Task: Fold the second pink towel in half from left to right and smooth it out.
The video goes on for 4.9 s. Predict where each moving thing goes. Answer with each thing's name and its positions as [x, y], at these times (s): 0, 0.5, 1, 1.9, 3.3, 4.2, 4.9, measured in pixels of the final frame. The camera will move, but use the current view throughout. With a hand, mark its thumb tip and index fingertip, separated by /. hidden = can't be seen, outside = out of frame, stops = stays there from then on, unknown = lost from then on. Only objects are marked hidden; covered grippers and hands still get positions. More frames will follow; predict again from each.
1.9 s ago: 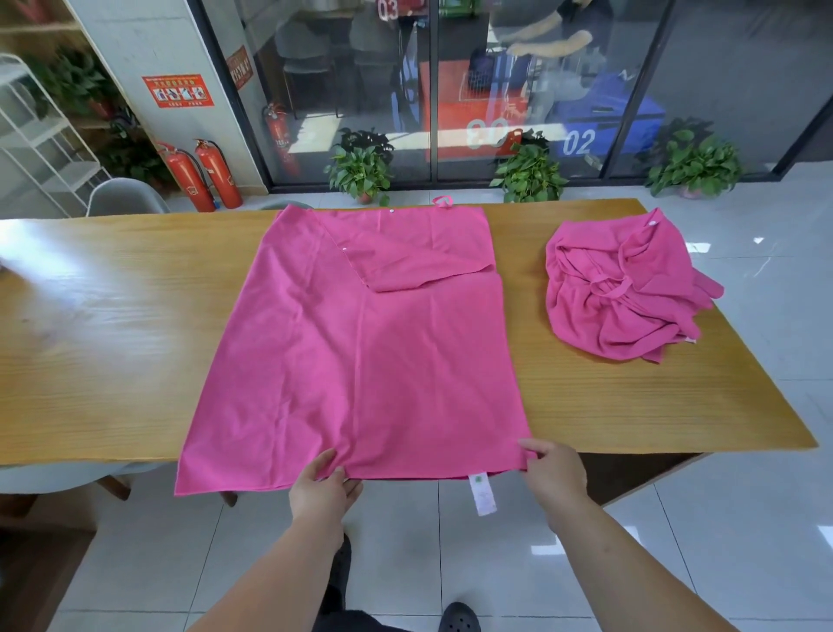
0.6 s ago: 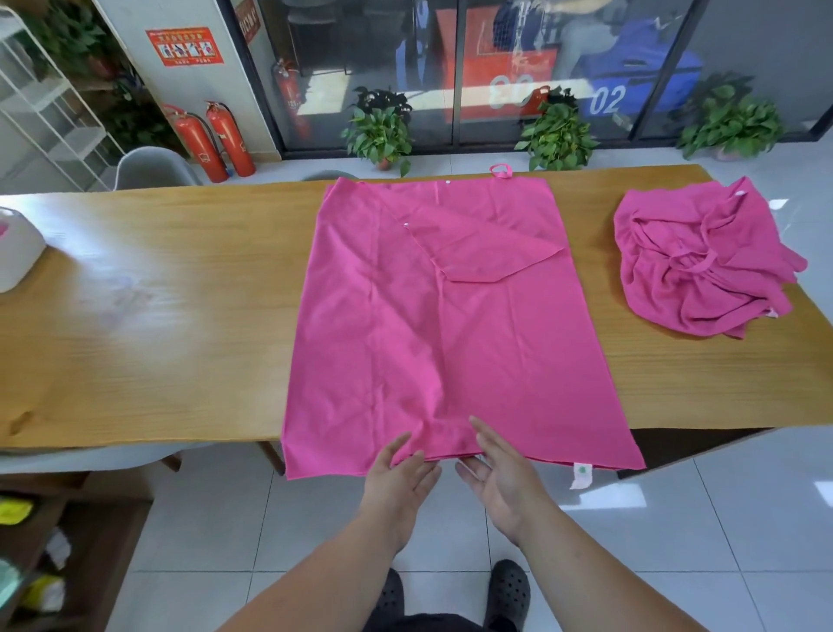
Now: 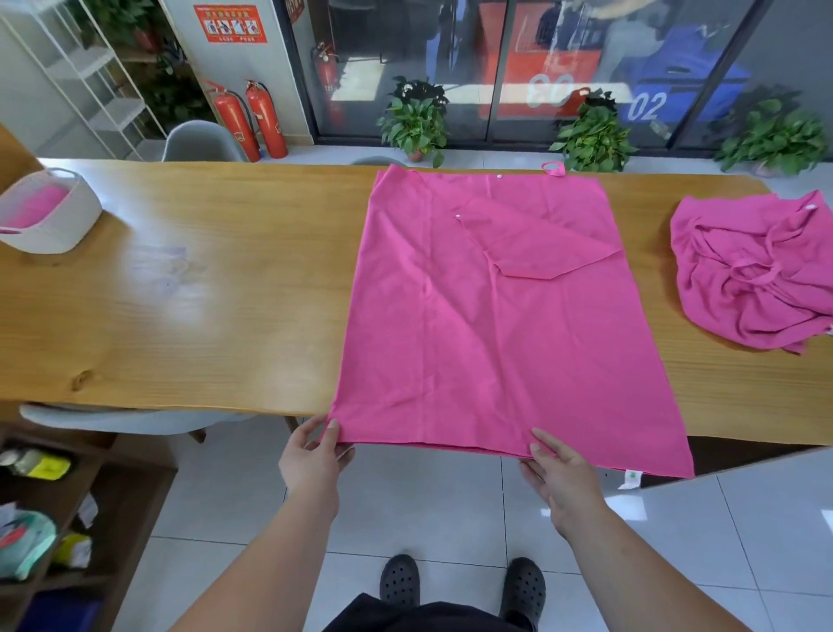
pink towel with hanging loop: [501, 306] [498, 316] [496, 314] [476, 335] [491, 360] [486, 341] [491, 330]
left hand: [336, 426]/[332, 421] [330, 436]/[332, 416] [322, 431]/[333, 409] [292, 471]/[300, 450] [433, 377]/[419, 348] [443, 321]/[437, 291] [480, 275]/[471, 253]
right hand: [531, 449]/[530, 433] [523, 462]/[526, 436] [533, 459]/[535, 429] [535, 491]/[527, 474] [578, 389]/[570, 377] [592, 280]/[587, 273] [602, 264]/[598, 249]

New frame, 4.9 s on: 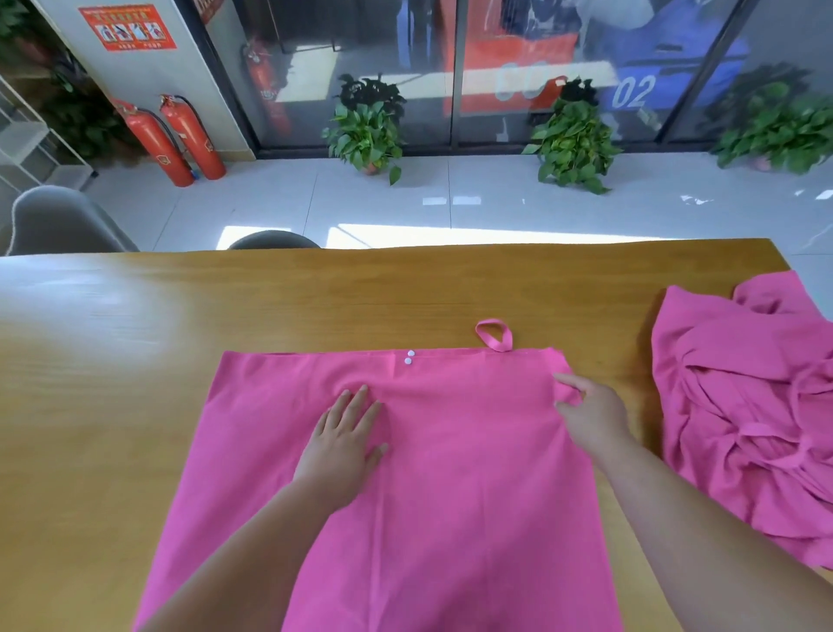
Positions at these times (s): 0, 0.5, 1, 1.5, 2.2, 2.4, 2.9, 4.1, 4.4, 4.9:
pink towel with hanging loop: [391, 547] [394, 526] [398, 522] [397, 519] [393, 509] [390, 507] [390, 535] stops
left hand: [383, 440]/[375, 397] [390, 366]/[392, 350] [405, 356]/[398, 351] [399, 345]/[389, 348] [379, 332]/[381, 342] [382, 334]/[386, 345] [415, 417]/[394, 376] [294, 445]/[286, 400] [231, 397]/[210, 365] [226, 374]/[210, 378]
right hand: [557, 407]/[552, 378] [566, 374]/[564, 367] [553, 359]/[561, 367] [553, 350]/[564, 351] [556, 326]/[560, 332] [552, 336]/[559, 343] [490, 407]/[512, 369] [357, 410]/[385, 371] [362, 404]/[387, 365] [362, 402]/[386, 365]

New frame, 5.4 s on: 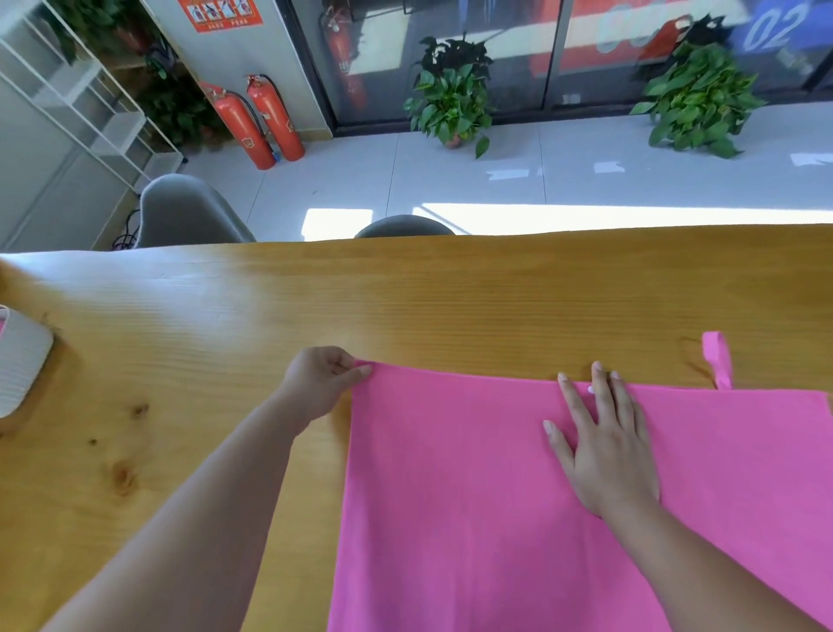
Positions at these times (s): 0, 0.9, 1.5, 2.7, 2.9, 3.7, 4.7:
pink towel with hanging loop: [573, 567] [588, 587] [585, 546] [583, 523] [583, 489] [581, 454] [570, 457]
left hand: [372, 369]/[360, 377] [519, 454]/[501, 402] [473, 361]/[449, 321] [442, 485]/[419, 431] [448, 423]/[420, 380] [468, 434]/[441, 387] outside/[447, 581]
right hand: [552, 420]/[573, 374] [538, 419]/[568, 370] [645, 368]/[672, 333] [694, 510]/[722, 460] [689, 429]/[715, 390] [669, 438]/[699, 398] outside/[633, 585]

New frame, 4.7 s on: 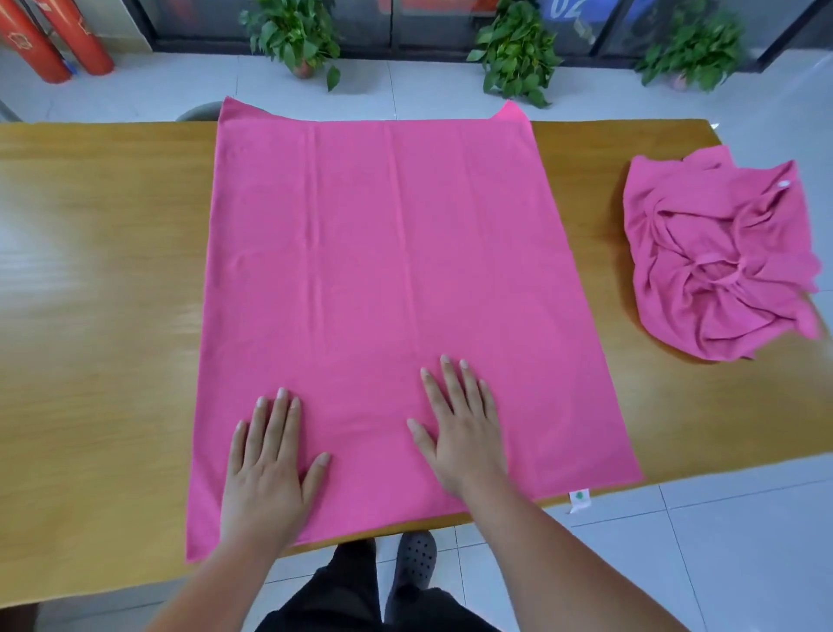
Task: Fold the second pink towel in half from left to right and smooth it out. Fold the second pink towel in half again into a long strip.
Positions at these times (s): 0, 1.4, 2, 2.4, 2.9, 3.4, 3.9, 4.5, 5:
pink towel with hanging loop: [397, 306] [414, 316] [414, 316] [414, 316] [414, 316] [414, 316] [408, 318] [361, 331] [377, 331]
left hand: [321, 456]/[288, 405] [292, 548]/[267, 487] [214, 438]/[223, 371] [204, 403]/[226, 350] [194, 327]/[200, 276] [197, 312]/[201, 275] [219, 258]/[212, 222] [135, 275]/[144, 246] [156, 216]/[173, 195]
right hand: [416, 418]/[433, 369] [443, 489]/[454, 434] [303, 474]/[317, 409] [238, 474]/[265, 427] [173, 424]/[215, 377] [189, 427]/[209, 373] [201, 420]/[205, 391] [132, 453]/[131, 411] [111, 433]/[184, 375]

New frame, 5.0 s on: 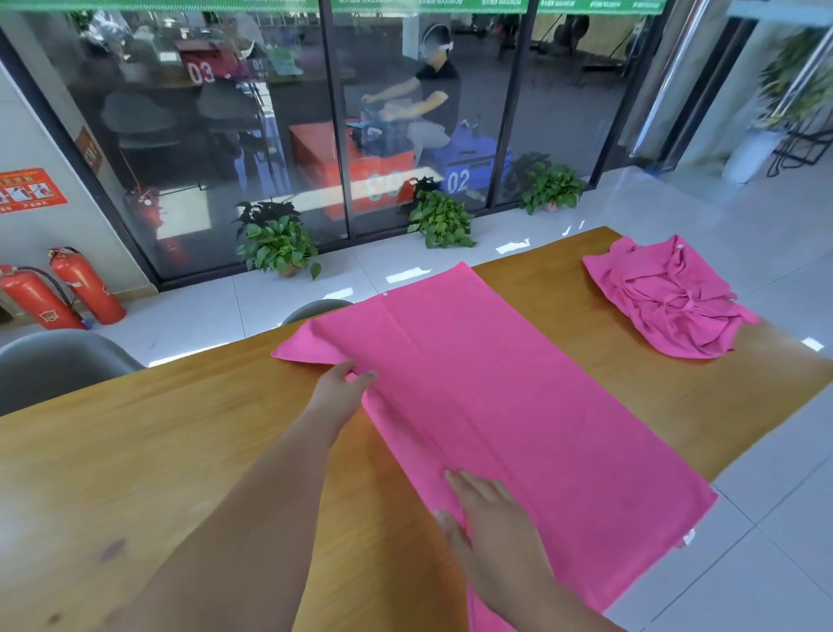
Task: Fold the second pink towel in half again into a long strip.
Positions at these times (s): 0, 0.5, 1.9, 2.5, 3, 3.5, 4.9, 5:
pink towel with hanging loop: [488, 424] [512, 414] [516, 398] [524, 405] [543, 405] [559, 402] [569, 406] [573, 405]
left hand: [373, 372]/[353, 362] [463, 311]/[435, 298] [595, 423]/[571, 420] [669, 462]/[656, 462] [614, 592]/[581, 543] [616, 586]/[598, 591] [618, 575]/[595, 570] [619, 576]/[602, 566]
right hand: [444, 505]/[448, 463] [542, 428]/[548, 395] [638, 410]/[623, 397] [700, 452]/[682, 465] [710, 469]/[698, 471] [713, 464]/[713, 466] [713, 486]/[696, 468] [714, 484]/[697, 466]

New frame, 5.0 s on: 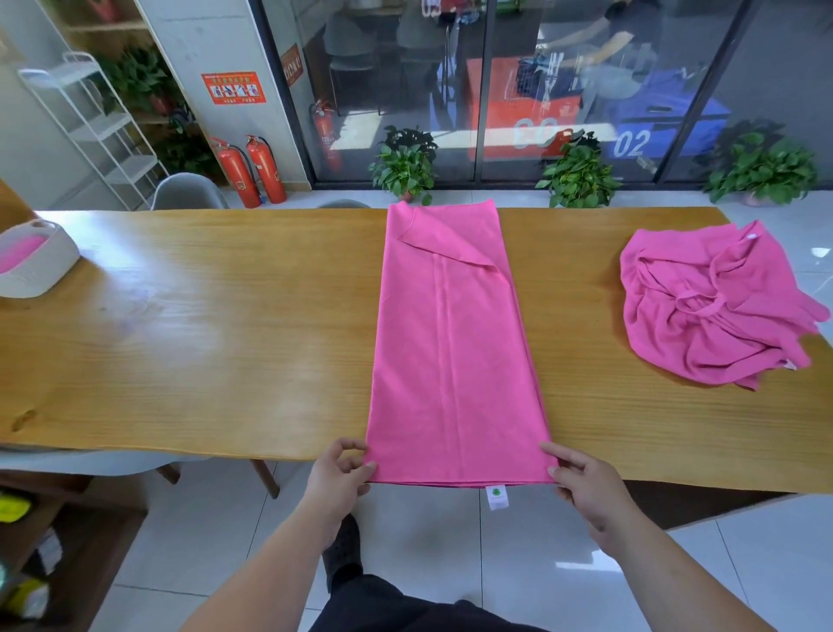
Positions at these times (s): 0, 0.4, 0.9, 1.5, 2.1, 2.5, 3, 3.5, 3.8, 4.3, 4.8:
pink towel with hanging loop: [450, 336] [453, 340] [450, 362] [445, 409] [447, 404] [451, 405] [448, 409] [449, 400] [449, 400] [452, 391] [451, 384]
left hand: [373, 466]/[367, 453] [369, 465]/[374, 441] [353, 513]/[370, 475] [333, 585]/[355, 549] [371, 491]/[382, 453] [413, 463]/[403, 436] [408, 442]/[406, 423] [395, 375]/[392, 338] [390, 371]/[390, 339] [402, 347]/[397, 318] [414, 338]/[409, 313]
right hand: [547, 472]/[538, 447] [550, 475]/[537, 441] [552, 514]/[539, 474] [558, 595]/[547, 542] [526, 505]/[514, 468] [484, 461]/[489, 442] [473, 440]/[485, 445] [437, 372]/[438, 343] [431, 378]/[435, 347] [517, 315]/[513, 301] [522, 324]/[510, 299]

